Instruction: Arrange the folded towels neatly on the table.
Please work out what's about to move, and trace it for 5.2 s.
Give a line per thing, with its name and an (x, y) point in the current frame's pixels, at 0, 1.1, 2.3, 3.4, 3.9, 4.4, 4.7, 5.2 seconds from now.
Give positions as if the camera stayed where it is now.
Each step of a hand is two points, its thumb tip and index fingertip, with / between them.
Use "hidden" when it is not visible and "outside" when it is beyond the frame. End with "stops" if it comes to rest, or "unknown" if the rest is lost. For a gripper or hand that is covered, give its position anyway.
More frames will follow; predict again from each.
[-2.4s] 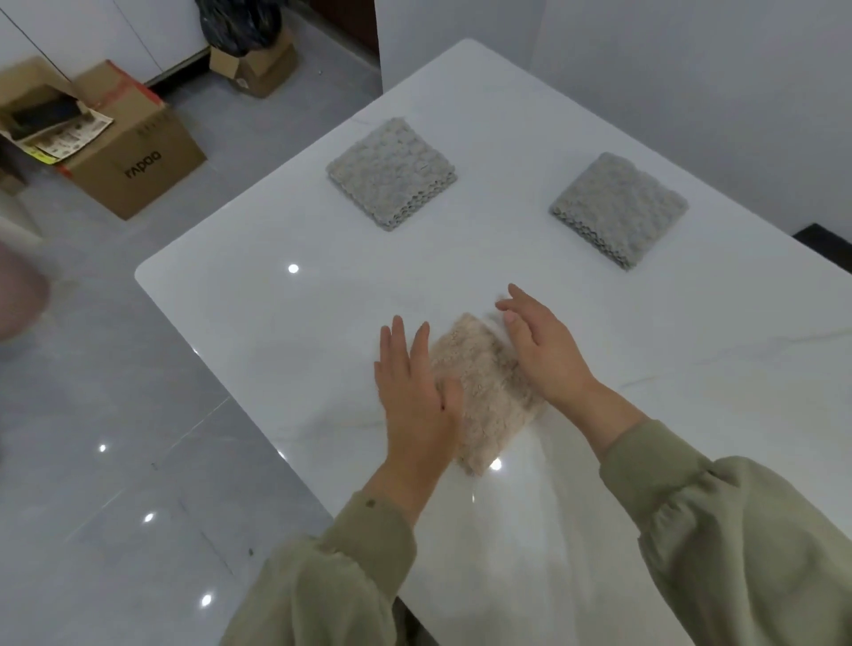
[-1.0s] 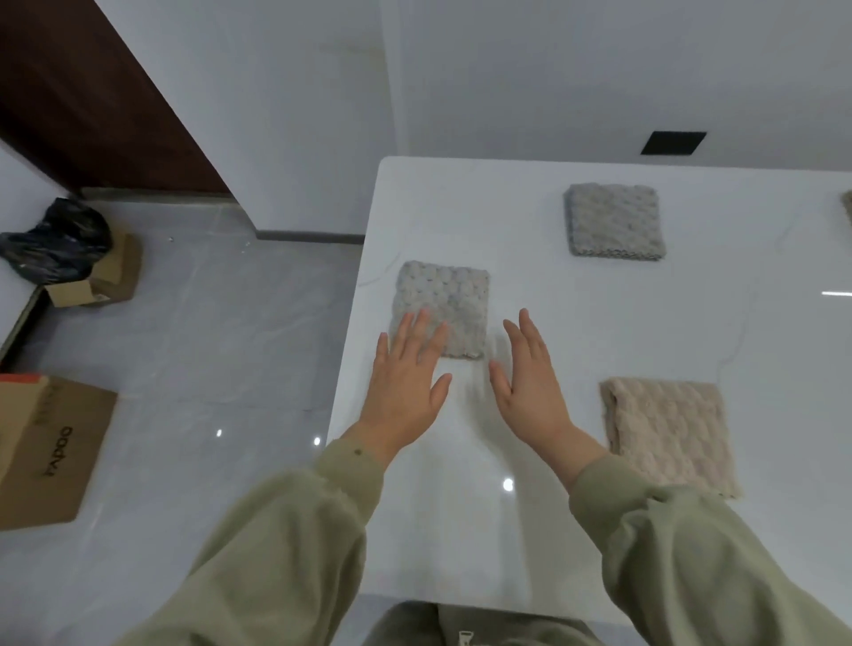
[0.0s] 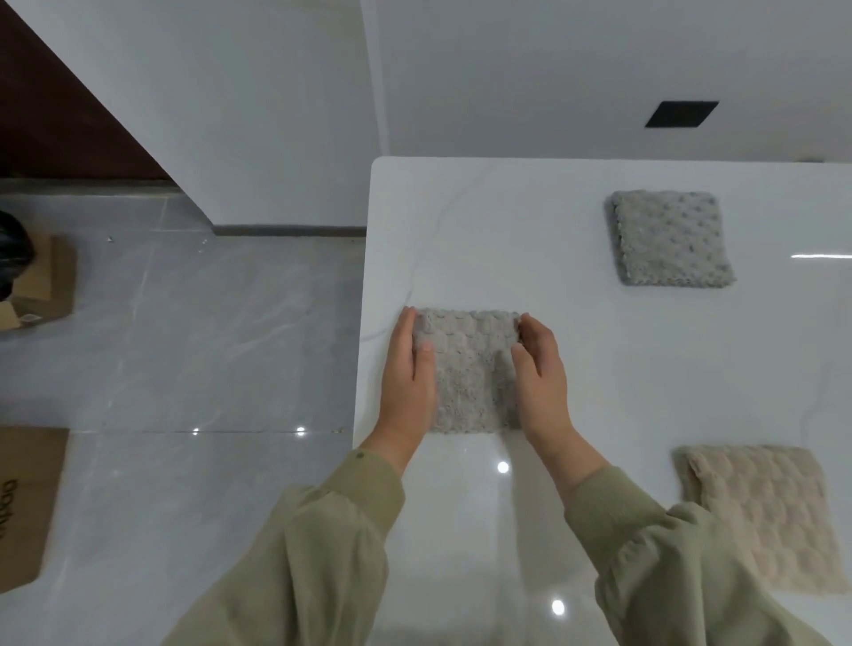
left hand: (423, 341)/(411, 307) (297, 384)/(302, 312) (369, 267)/(403, 218) (488, 322)/(518, 315) (475, 330)/(510, 322) (462, 272)/(526, 251) (485, 186)/(544, 165) (520, 157)/(573, 142)
right hand: (514, 345)/(523, 314) (326, 392)/(385, 335) (395, 272)/(455, 260) (492, 425)/(527, 443) (474, 404)/(511, 428) (477, 297)/(535, 318) (485, 200)/(539, 230) (526, 151)/(573, 188)

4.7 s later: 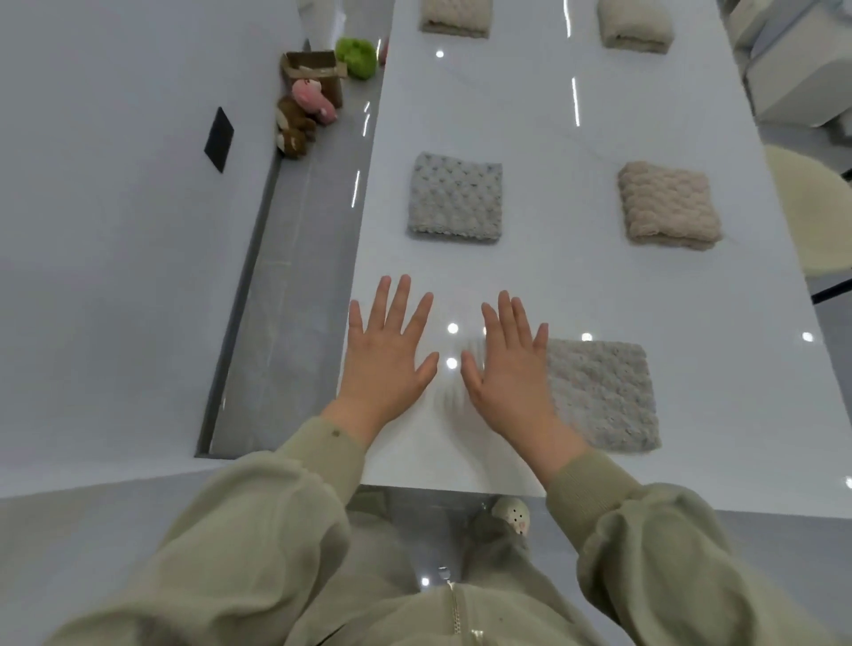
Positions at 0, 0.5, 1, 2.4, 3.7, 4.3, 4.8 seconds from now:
gray folded towel: (457, 198) (457, 198) (457, 198) (449, 187) (449, 178) (449, 173) (455, 174)
left hand: (437, 347)/(424, 287) (379, 307)/(377, 253) (404, 207)/(396, 180) (418, 163)/(413, 150) (495, 274)/(530, 251) (480, 133)/(501, 129) (480, 144)/(504, 146)
right hand: (466, 350)/(487, 303) (404, 300)/(436, 265) (484, 205)/(506, 181) (483, 163)/(490, 151) (505, 299)/(543, 298) (462, 218)/(493, 234) (463, 199)/(490, 217)

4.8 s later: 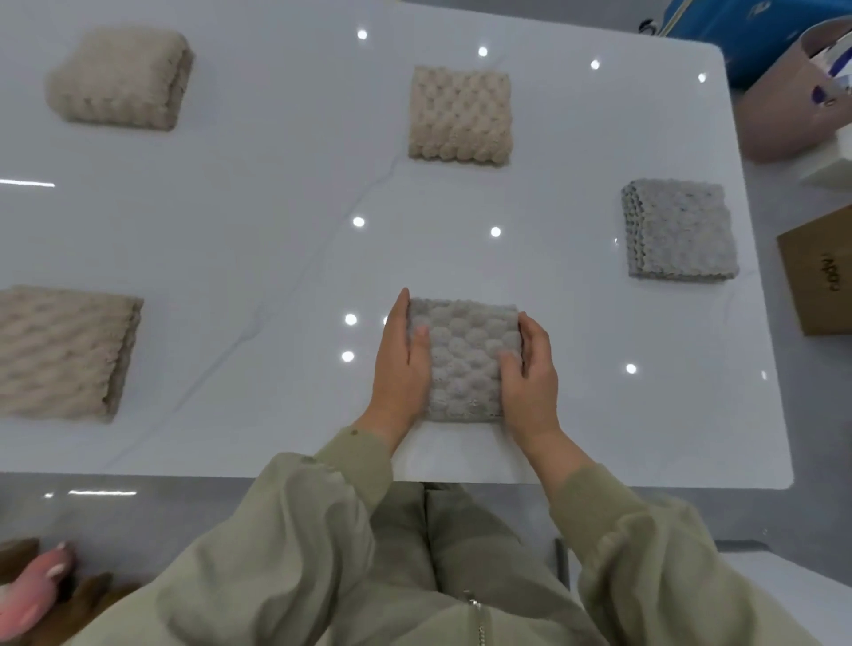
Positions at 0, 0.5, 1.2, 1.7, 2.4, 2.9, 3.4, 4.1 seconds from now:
beige folded towel: (64, 353) (64, 353) (64, 353) (64, 353) (82, 350) (97, 332) (93, 337) (88, 338)
left hand: (420, 324)/(404, 292) (419, 341)/(399, 310) (405, 370)/(390, 315) (232, 410)/(196, 356) outside outside outside outside
right hand: (503, 349)/(517, 316) (503, 348)/(519, 316) (461, 353)/(474, 304) (288, 392)/(300, 330) (52, 358)/(106, 317) (72, 327)/(118, 291) (62, 332)/(111, 296) (93, 308)/(123, 277)

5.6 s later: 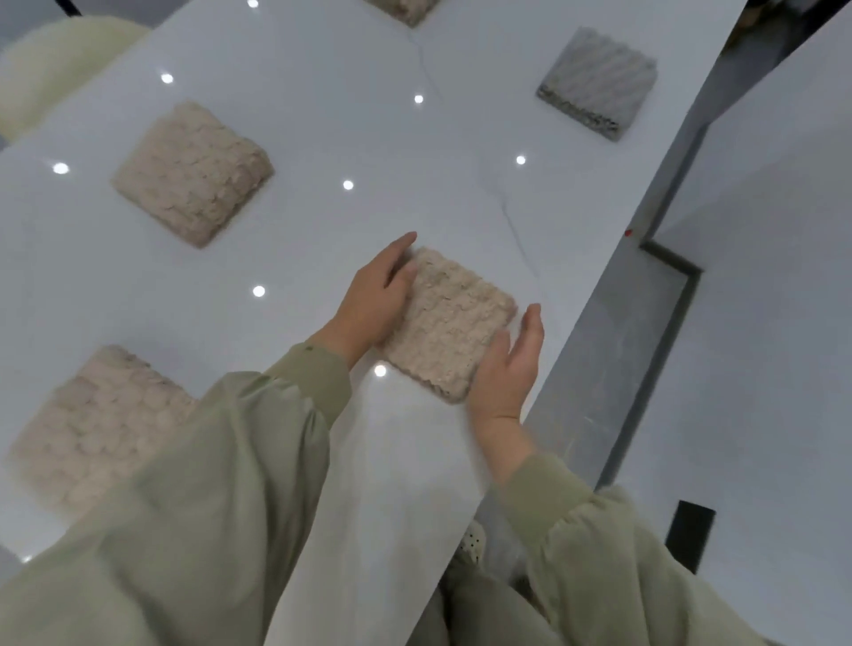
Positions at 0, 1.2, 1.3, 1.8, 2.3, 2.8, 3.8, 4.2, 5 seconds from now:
beige folded towel: (100, 429) (100, 429) (100, 429) (100, 429) (100, 429) (100, 429) (53, 468) (56, 454) (24, 432)
left hand: (413, 261)/(414, 231) (434, 238)/(443, 219) (434, 241)/(440, 220) (435, 338)/(444, 283) (365, 500)/(384, 425) (110, 400)/(161, 339) (68, 399)/(106, 342) (169, 373)/(226, 358) (152, 433)/(216, 440)
right hand: (506, 329)/(534, 306) (490, 303)/(531, 289) (492, 305)/(533, 288) (490, 380)/(544, 353) (436, 555)/(508, 518) (193, 478)/(257, 454) (151, 486)/(214, 465) (106, 555)/(159, 577) (81, 512)/(107, 569)

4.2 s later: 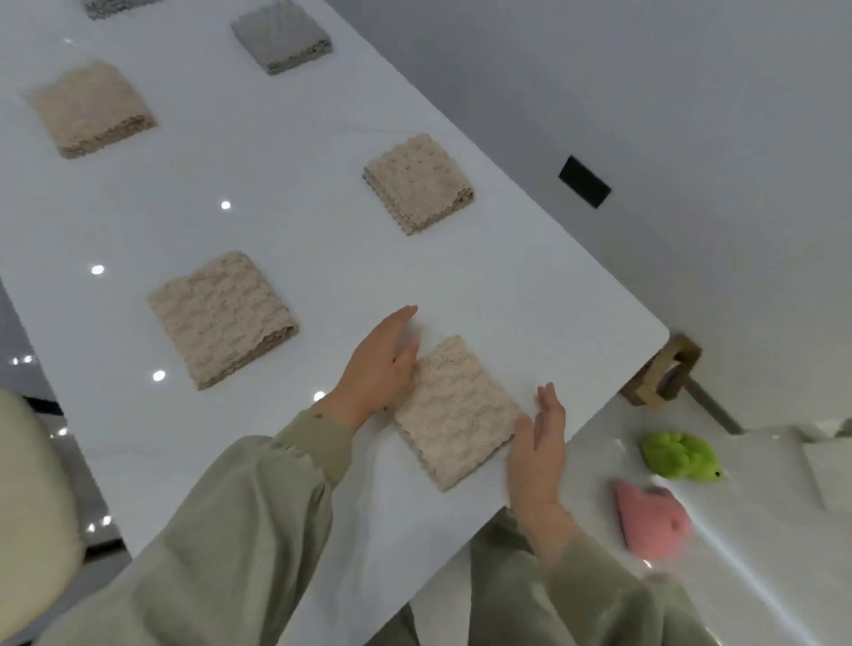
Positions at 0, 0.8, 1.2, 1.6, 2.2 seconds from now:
beige folded towel: (453, 412) (437, 409) (381, 373) stops
beige folded towel: (224, 318) (224, 318) (224, 318) (220, 318) (198, 304)
left hand: (415, 337)/(413, 305) (459, 342)/(471, 320) (335, 340)/(344, 315) (142, 325)/(133, 304) (127, 296)/(116, 282)
right hand: (524, 415)/(545, 386) (493, 419)/(535, 407) (388, 361)/(424, 320) (251, 281)/(263, 259) (196, 269)/(205, 250)

